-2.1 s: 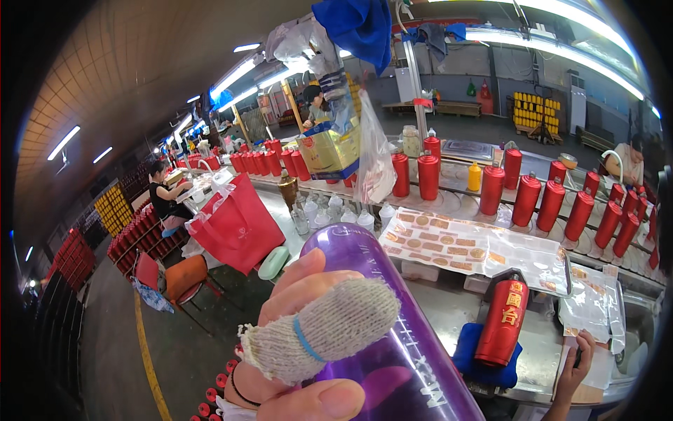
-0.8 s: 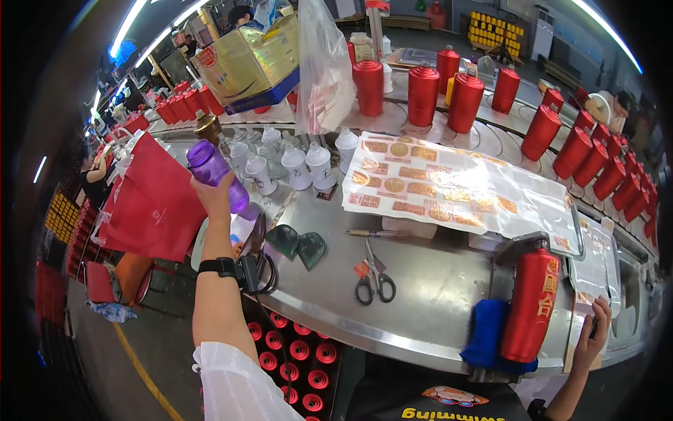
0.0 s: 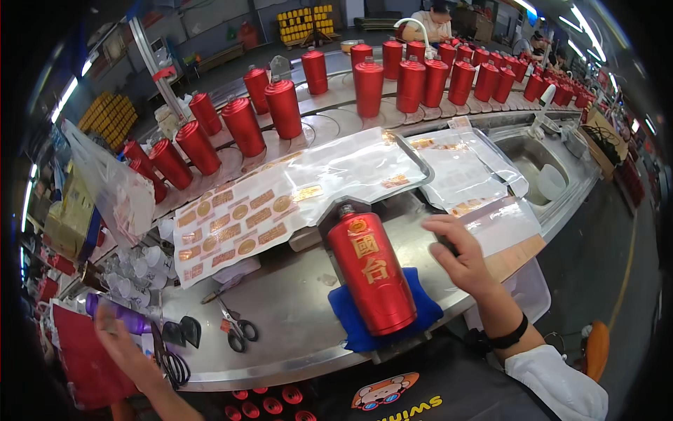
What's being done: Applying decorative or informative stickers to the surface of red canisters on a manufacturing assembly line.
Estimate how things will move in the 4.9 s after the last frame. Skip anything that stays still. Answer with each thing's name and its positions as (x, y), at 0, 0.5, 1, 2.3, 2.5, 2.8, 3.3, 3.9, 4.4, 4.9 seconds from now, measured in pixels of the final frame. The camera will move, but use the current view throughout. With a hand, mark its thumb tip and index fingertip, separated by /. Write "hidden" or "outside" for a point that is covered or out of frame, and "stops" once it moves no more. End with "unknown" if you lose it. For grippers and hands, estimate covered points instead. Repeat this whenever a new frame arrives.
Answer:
green scraper card: (447, 244) (403, 250) (400, 251) (391, 229) (387, 226) (391, 224) (387, 212) (392, 228) (388, 234) (388, 228)
left hand: (116, 321)/(104, 304) (366, 268)/(327, 239) unknown
right hand: (435, 249)/(426, 227) (397, 260)/(386, 229) (389, 264)/(383, 229) (378, 220)/(368, 208) (375, 218)/(361, 208) (383, 217)/(370, 203) (396, 224)/(382, 206) (382, 235)/(375, 212) (369, 245)/(370, 208) (374, 235)/(368, 207)

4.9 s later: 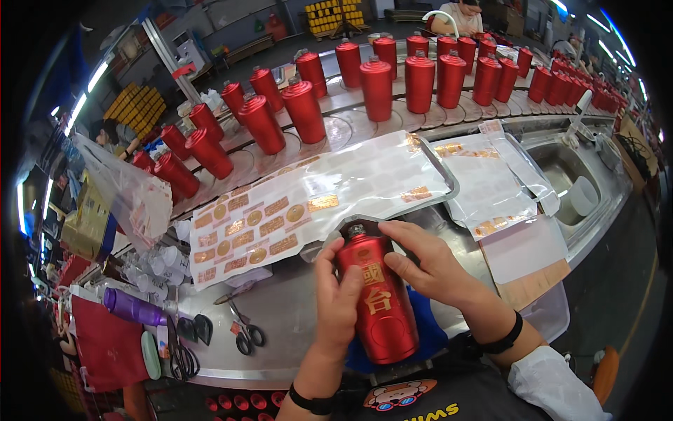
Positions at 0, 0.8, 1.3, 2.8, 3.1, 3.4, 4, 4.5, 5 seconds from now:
green scraper card: (405, 253) hidden hidden (409, 276) (434, 281) (436, 313) (429, 319) (423, 325) (424, 335)
left hand: (356, 269)/(342, 241) (346, 275)/(336, 243) (353, 267)/(338, 241) (369, 303)/(329, 263) (372, 303)/(328, 263) (373, 311)/(325, 267) (369, 316)/(358, 295) (371, 316)/(371, 301) (366, 315)/(362, 304)
right hand: (388, 260)/(385, 226) (374, 259)/(372, 246) (388, 268)/(392, 229) (398, 286)/(392, 248) (433, 273)/(423, 243) (433, 301)/(417, 282) (429, 306)/(414, 288) (424, 312)/(409, 292) (426, 320)/(409, 301)

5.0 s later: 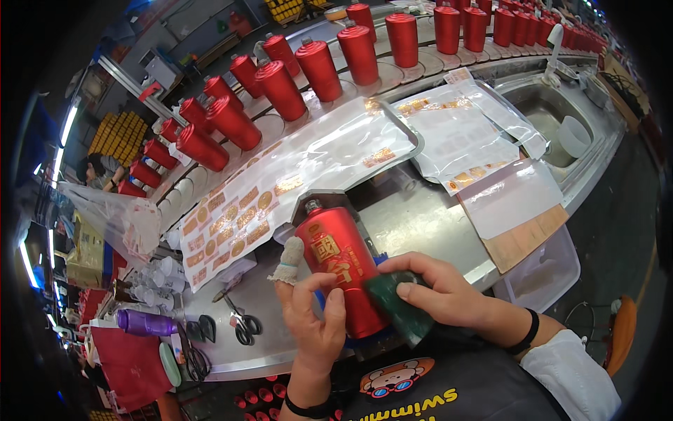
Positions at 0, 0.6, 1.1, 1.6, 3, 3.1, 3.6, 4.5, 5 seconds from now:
green scraper card: (400, 304) (395, 302) (398, 299) (396, 295) (372, 220) (364, 217) hidden hidden hidden
left hand: (335, 290)/(330, 279) (338, 289)/(336, 276) (348, 292)/(344, 270) (365, 296)/(361, 270) (307, 239)/(307, 223) (310, 237)/(310, 221) (322, 257)/(319, 247) (337, 280)/(307, 244) (331, 276)/(300, 240)
right hand: (398, 289)/(379, 270) (395, 287)/(379, 267) (397, 283)/(381, 264) (395, 280)/(379, 261) (359, 212)/(342, 202) (346, 219)/(328, 209) (361, 244)/(333, 229) (341, 131)/(343, 123) (336, 242)/(340, 230)

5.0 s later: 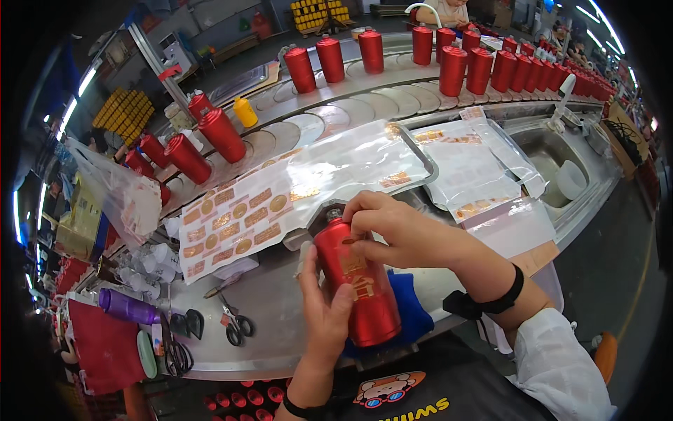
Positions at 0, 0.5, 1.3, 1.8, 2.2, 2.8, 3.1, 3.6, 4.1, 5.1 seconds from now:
left hand: (345, 285)/(313, 247) (352, 283)/(313, 248) (348, 285)/(313, 248) (351, 285)/(311, 248) (339, 274)/(307, 242) (343, 252)/(314, 227) (353, 270)/(306, 233) (351, 279)/(307, 238) (336, 244)/(315, 221) (361, 256)/(317, 217)
right hand: (355, 252)/(360, 241) (350, 248)/(353, 236) (343, 247)/(350, 235) (370, 270)/(370, 230) (370, 272)/(370, 233) (379, 267)/(372, 237) (373, 274)/(372, 236) (371, 281)/(372, 236) (373, 271)/(371, 236) (376, 269)/(372, 235)

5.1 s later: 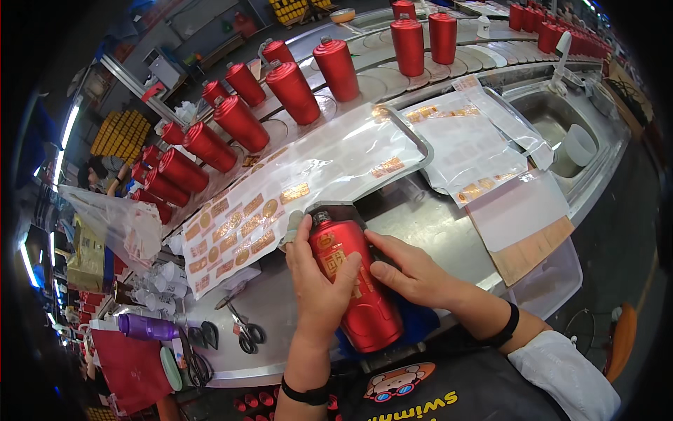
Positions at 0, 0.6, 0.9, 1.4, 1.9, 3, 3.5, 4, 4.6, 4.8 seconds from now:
green scraper card: hidden hidden hidden hidden hidden hidden hidden (376, 223) (382, 254) (382, 258)
left hand: (356, 257)/(307, 220) (361, 264)/(309, 220) (345, 261)/(303, 223) (332, 285)/(303, 246) (346, 283)/(306, 245) (326, 281)/(306, 246) (340, 256)/(315, 230) (325, 250)/(320, 231) (326, 240)/(320, 241) (326, 239)/(319, 240)
right hand: (373, 269)/(369, 231) (373, 269)/(369, 233) (372, 270)/(369, 232) (369, 275)/(369, 232) (369, 275)/(371, 231) (365, 272)/(369, 229) (378, 261)/(377, 220) (355, 220)/(343, 212) (388, 268)/(349, 254) (388, 277)/(345, 261)

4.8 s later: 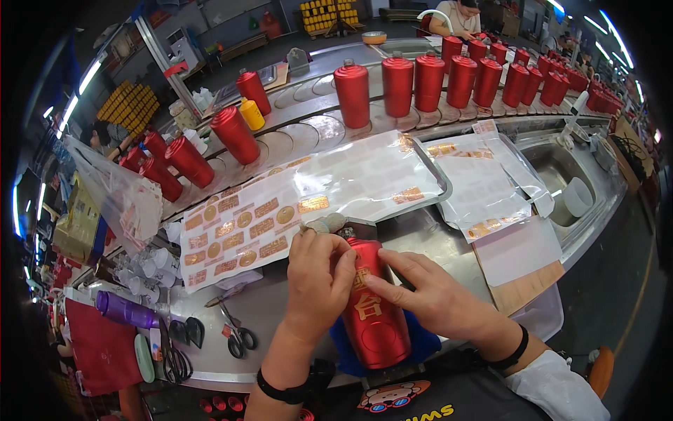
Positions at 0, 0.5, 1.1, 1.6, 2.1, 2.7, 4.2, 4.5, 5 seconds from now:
green scraper card: (402, 279) (400, 277) (400, 276) (374, 233) (393, 221) (367, 251) (407, 290) (405, 341) (362, 261)
left hand: (350, 254)/(343, 254) (351, 254)/(346, 253) (345, 273)/(330, 246) (373, 312)/(358, 277) (371, 295)/(363, 257) (352, 310)/(318, 278) (386, 353)/(334, 313) (382, 354)/(338, 320) (392, 351)/(346, 315)
right hand: (402, 298)/(369, 278) (403, 296)/(371, 273) (404, 291)/(373, 271) (373, 246)/(367, 224) (384, 218)/(386, 196) (366, 242)/(365, 217) (406, 280)/(402, 273) (396, 340)/(389, 328) (383, 273)/(376, 262)

